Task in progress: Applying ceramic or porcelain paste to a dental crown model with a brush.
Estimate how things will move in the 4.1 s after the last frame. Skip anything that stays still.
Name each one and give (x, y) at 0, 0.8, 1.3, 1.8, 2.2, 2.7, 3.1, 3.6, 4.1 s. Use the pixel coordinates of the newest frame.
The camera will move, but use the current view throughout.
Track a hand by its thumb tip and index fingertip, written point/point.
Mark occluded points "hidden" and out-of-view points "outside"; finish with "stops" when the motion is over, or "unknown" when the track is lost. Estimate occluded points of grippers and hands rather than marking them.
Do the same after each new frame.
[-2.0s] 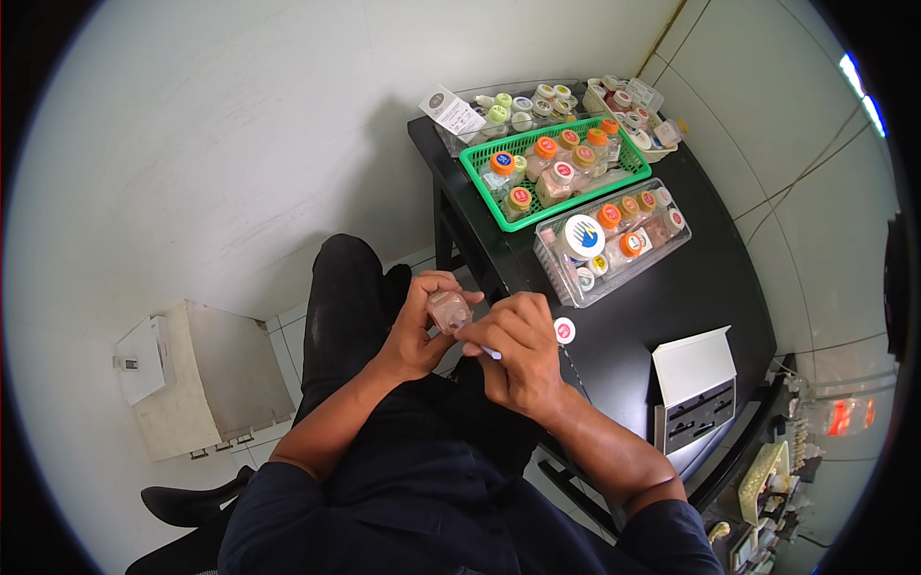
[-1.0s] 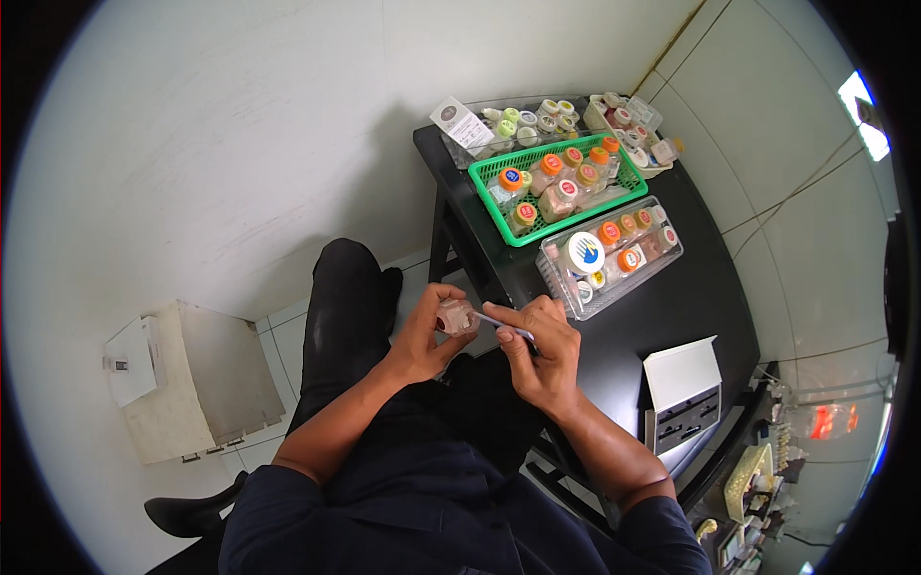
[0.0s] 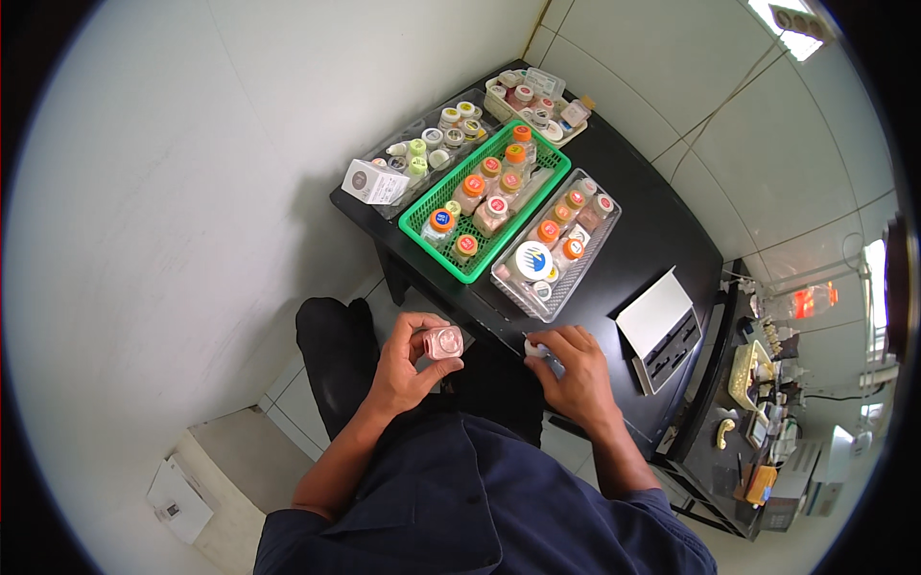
small clear jar of pink powder: (443, 342) (405, 355) (471, 298) (553, 198) (507, 133) (498, 148) stops
white lid with pink label: (535, 346) (520, 313) (502, 277) (558, 193) (508, 126) (495, 141) (499, 142) stops
thin lavender-handled tool: hidden hidden hidden hidden (720, 204) (708, 200) (704, 197) (700, 194) hidden
powder bottle with yellow flip cap: (489, 172) (489, 172) (489, 172) (489, 172) (489, 172) (489, 172) (489, 172) (484, 162) (479, 151)
left hand: (459, 364)/(442, 321) (399, 377)/(411, 327) (476, 332)/(447, 278) (543, 232)/(514, 181) (490, 147)/(499, 116) (469, 161)/(491, 136) (494, 145)/(501, 125) (469, 176)/(468, 158) (464, 149)/(463, 133)
right hand: (534, 360)/(530, 333) (459, 352)/(413, 338) (489, 310)/(468, 264) (597, 234)/(599, 163) (687, 194)/(694, 159) (677, 194)/(682, 156) (674, 191)/(677, 154) (668, 194)/(672, 152) (639, 214)/(645, 157)

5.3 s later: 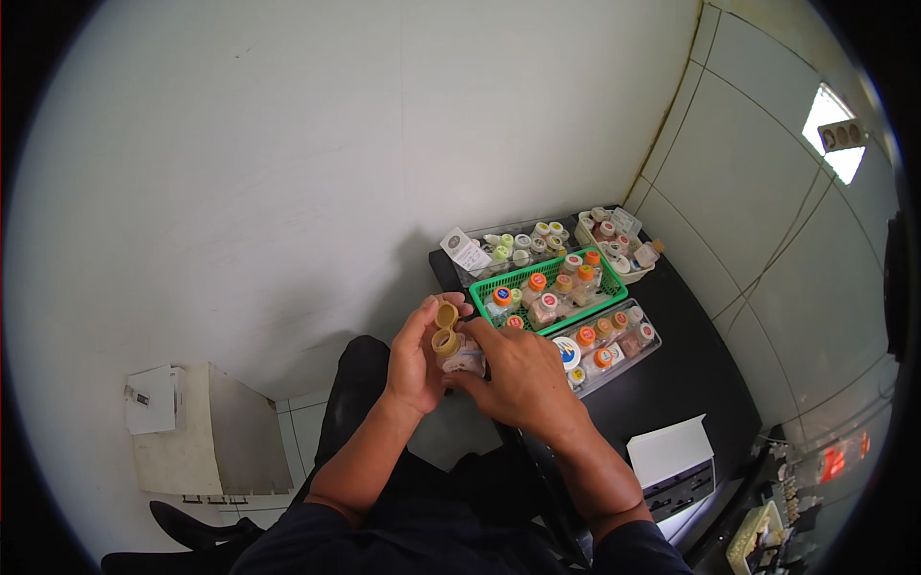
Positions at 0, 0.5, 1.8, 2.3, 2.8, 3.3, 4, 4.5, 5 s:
thin lavender-handled tool: hidden hidden (520, 328) (535, 310) (537, 307) (544, 322) (548, 326) (537, 327) (535, 319)
powder bottle with yellow flip cap: (459, 352) (465, 330) (479, 342) (480, 337) (475, 334) (478, 335) (482, 337) (471, 335) (468, 324)
left hand: (426, 301)/(458, 297) (481, 347)/(478, 302) (493, 357)/(484, 312) (494, 362)/(479, 317) (464, 350)/(467, 312) (475, 369)/(471, 317) (472, 360)/(482, 308) (435, 344)/(474, 303) (457, 343)/(467, 291)
right hand: (452, 374)/(469, 330) (510, 341)/(516, 294) (497, 331)/(502, 326) (531, 301)/(526, 309) (524, 303)/(517, 312) (546, 325)/(535, 323) (537, 330)/(530, 327) (510, 331)/(504, 330) (515, 314)/(508, 316)

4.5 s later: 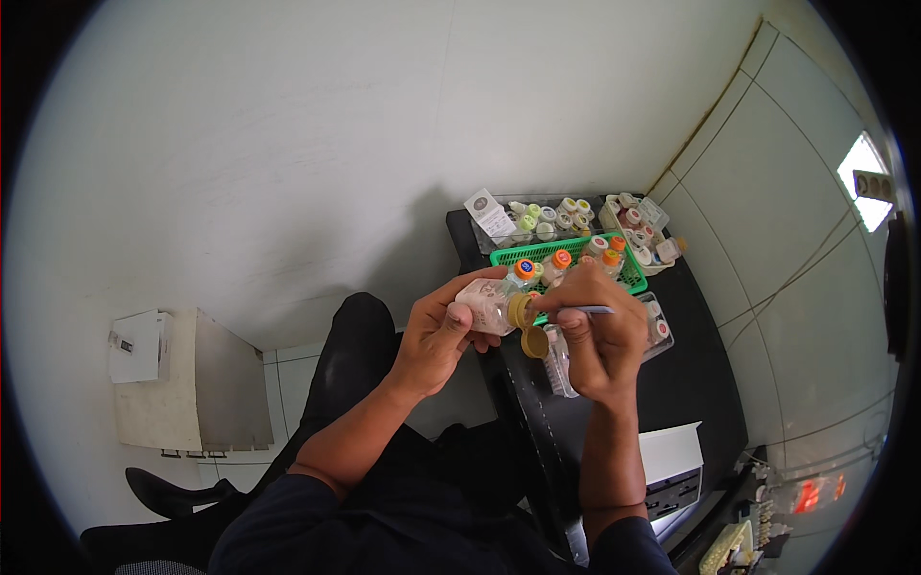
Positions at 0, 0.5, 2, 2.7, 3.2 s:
left hand: (457, 314)/(497, 272) (482, 315)/(492, 258) (477, 314)/(476, 261) (489, 317)/(484, 268) (491, 326)/(484, 269)
right hand: (547, 312)/(539, 309) (554, 293)/(542, 293) (542, 306)/(536, 306) (565, 294)/(546, 295) (569, 299)/(549, 298)

